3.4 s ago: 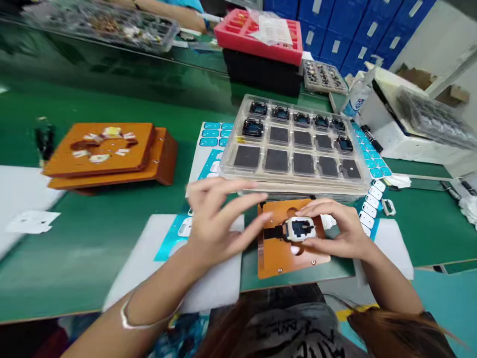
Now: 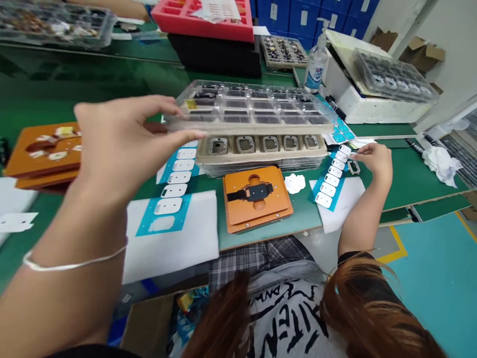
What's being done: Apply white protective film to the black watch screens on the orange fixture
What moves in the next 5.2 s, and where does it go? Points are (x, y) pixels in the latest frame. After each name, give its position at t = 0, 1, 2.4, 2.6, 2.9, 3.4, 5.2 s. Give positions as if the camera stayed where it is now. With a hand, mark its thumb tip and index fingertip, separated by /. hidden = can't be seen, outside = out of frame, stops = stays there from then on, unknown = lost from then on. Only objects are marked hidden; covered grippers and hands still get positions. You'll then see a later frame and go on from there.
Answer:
clear plastic compartment tray: (253, 107) (259, 119) stops
black watch screen case: (302, 112) (302, 112) (279, 190) (284, 190) (276, 187) (264, 196) (264, 192)
black watch screen case: (204, 100) (211, 112) stops
left hand: (212, 130)/(192, 117) (203, 181)/(199, 168) (255, 228)/(256, 211) (255, 232)/(258, 213) (245, 210)/(248, 193) (242, 205)/(238, 181) unknown
right hand: (351, 157)/(360, 154) (321, 215)/(316, 200) (278, 191)/(269, 184) (277, 198)/(268, 186) (264, 194)/(256, 180) (249, 203)/(239, 185) (247, 200)/(241, 184)

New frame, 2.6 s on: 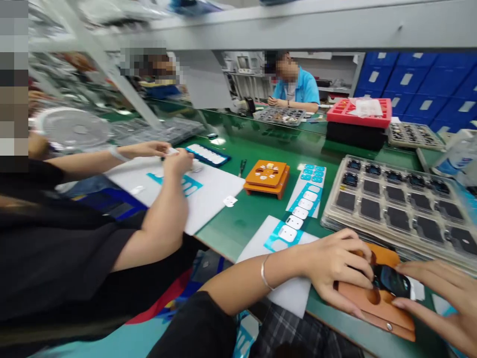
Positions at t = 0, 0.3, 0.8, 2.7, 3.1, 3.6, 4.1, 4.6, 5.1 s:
black watch screen case: (394, 281) (391, 270) (375, 268) (379, 271) (380, 266) (375, 267) (378, 275) (374, 274) (370, 261)
left hand: (364, 325)/(366, 298) (369, 293)/(377, 274) (368, 284)/(369, 254) unknown
right hand: (402, 299)/(394, 276) (393, 287)/(389, 265) (371, 285)/(367, 258) (370, 280)/(366, 256) (400, 269)/(384, 259) (384, 271)/(384, 267) (379, 277)/(377, 270) (411, 298)/(413, 305) (425, 288)/(410, 286)

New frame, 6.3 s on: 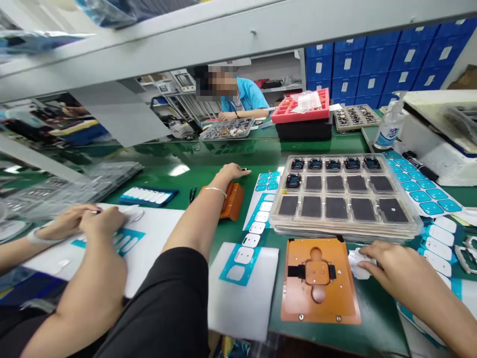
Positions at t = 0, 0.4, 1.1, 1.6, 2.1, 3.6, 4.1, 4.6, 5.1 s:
black watch screen case: (243, 185) (229, 168) stops
black watch screen case: (294, 181) (294, 181) (294, 181) (294, 181) (294, 181) hidden hidden hidden (321, 268)
blue strip of white films: (252, 239) (252, 241) (242, 292) (267, 334) (254, 284) (249, 245) stops
black and white film piece: (244, 256) (244, 256) hidden hidden (322, 238) hidden hidden hidden (308, 262)
left hand: (254, 170)/(245, 170) (262, 221)/(249, 217) (258, 265)/(246, 244) (269, 273)/(276, 250) (249, 272)/(256, 251) (317, 296)/(330, 284) unknown
right hand: (363, 256)/(359, 256) (369, 250)/(365, 247) (273, 311)/(265, 296) (265, 326)/(266, 278) (314, 261)/(310, 243) unknown

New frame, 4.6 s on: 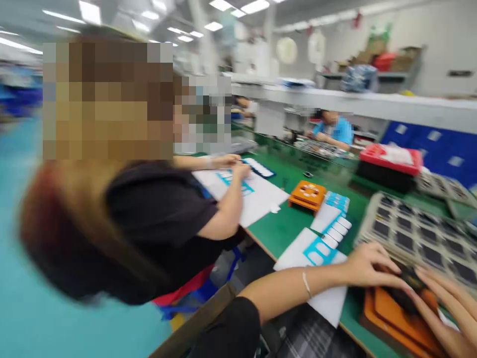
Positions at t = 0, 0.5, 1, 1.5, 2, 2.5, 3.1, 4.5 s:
black watch screen case: hidden (426, 287) (424, 291) (416, 288) (413, 292) (411, 297) (429, 275) (405, 256)
black and white film piece: hidden (391, 283) (389, 282) hidden hidden hidden (409, 279) hidden
left hand: (408, 297)/(397, 279) (395, 308)/(391, 273) (395, 306)/(394, 275) (364, 244)/(374, 256) (359, 248)/(364, 263) (390, 268)/(379, 267) (407, 311)/(414, 262) (392, 269)/(390, 250)
right hand: (407, 287)/(405, 273) (412, 303)/(412, 282) (412, 305)/(405, 283) (399, 292)/(390, 257) (362, 299)/(351, 259) (411, 303)/(403, 289) (421, 282)/(406, 270) (452, 324)/(453, 331)

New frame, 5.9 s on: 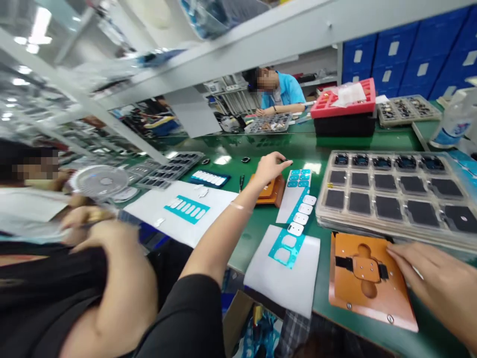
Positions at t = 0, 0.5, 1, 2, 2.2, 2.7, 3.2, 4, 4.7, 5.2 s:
black watch screen case: (432, 163) (432, 163) (432, 163) (432, 163) (432, 163) (432, 163) (432, 163) (434, 166) (428, 239) (384, 262)
blue strip of white films: (294, 232) (294, 232) (297, 232) (290, 283) (293, 279) (303, 290) (292, 253) (302, 217) stops
black and white film piece: (296, 229) (296, 229) (295, 237) (312, 251) (318, 256) (363, 256) (364, 260) (377, 270) (371, 270) (367, 272)
left hand: (289, 164)/(285, 163) (301, 187)/(299, 178) (297, 256)/(288, 229) (306, 292)/(298, 253) (304, 291)/(302, 254) (298, 324)/(315, 274) (292, 244)/(293, 226) (374, 308)/(376, 288) (360, 302)/(366, 290) (359, 291)/(368, 281)

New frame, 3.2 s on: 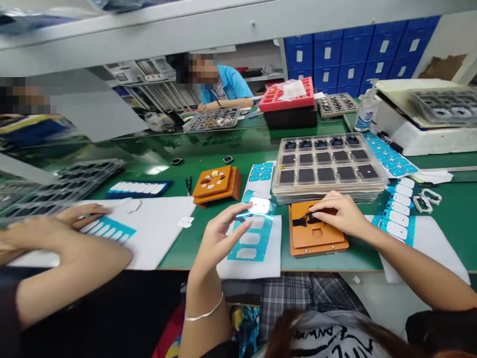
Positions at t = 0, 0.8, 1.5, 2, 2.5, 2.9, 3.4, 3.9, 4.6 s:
black watch screen case: (353, 140) (353, 141) (350, 189) (328, 215) (328, 215) (325, 213) (330, 212) (318, 220) (316, 220)
blue strip of white films: (253, 227) (262, 200) stops
left hand: (252, 219)/(252, 206) (321, 244)/(322, 232) (312, 245)/(316, 236) (310, 237)/(315, 228) (310, 238)/(314, 226) (311, 237)/(317, 221) (307, 232)/(313, 222) (287, 205)/(297, 208) (306, 223)/(305, 212)
right hand: (316, 213)/(309, 213) (348, 152)/(344, 153) (339, 187)/(332, 182) (321, 211)/(318, 205) (323, 219)/(324, 210) (320, 223)/(328, 213) (318, 215)/(324, 206) (312, 228)/(312, 212) (311, 228)/(311, 211)

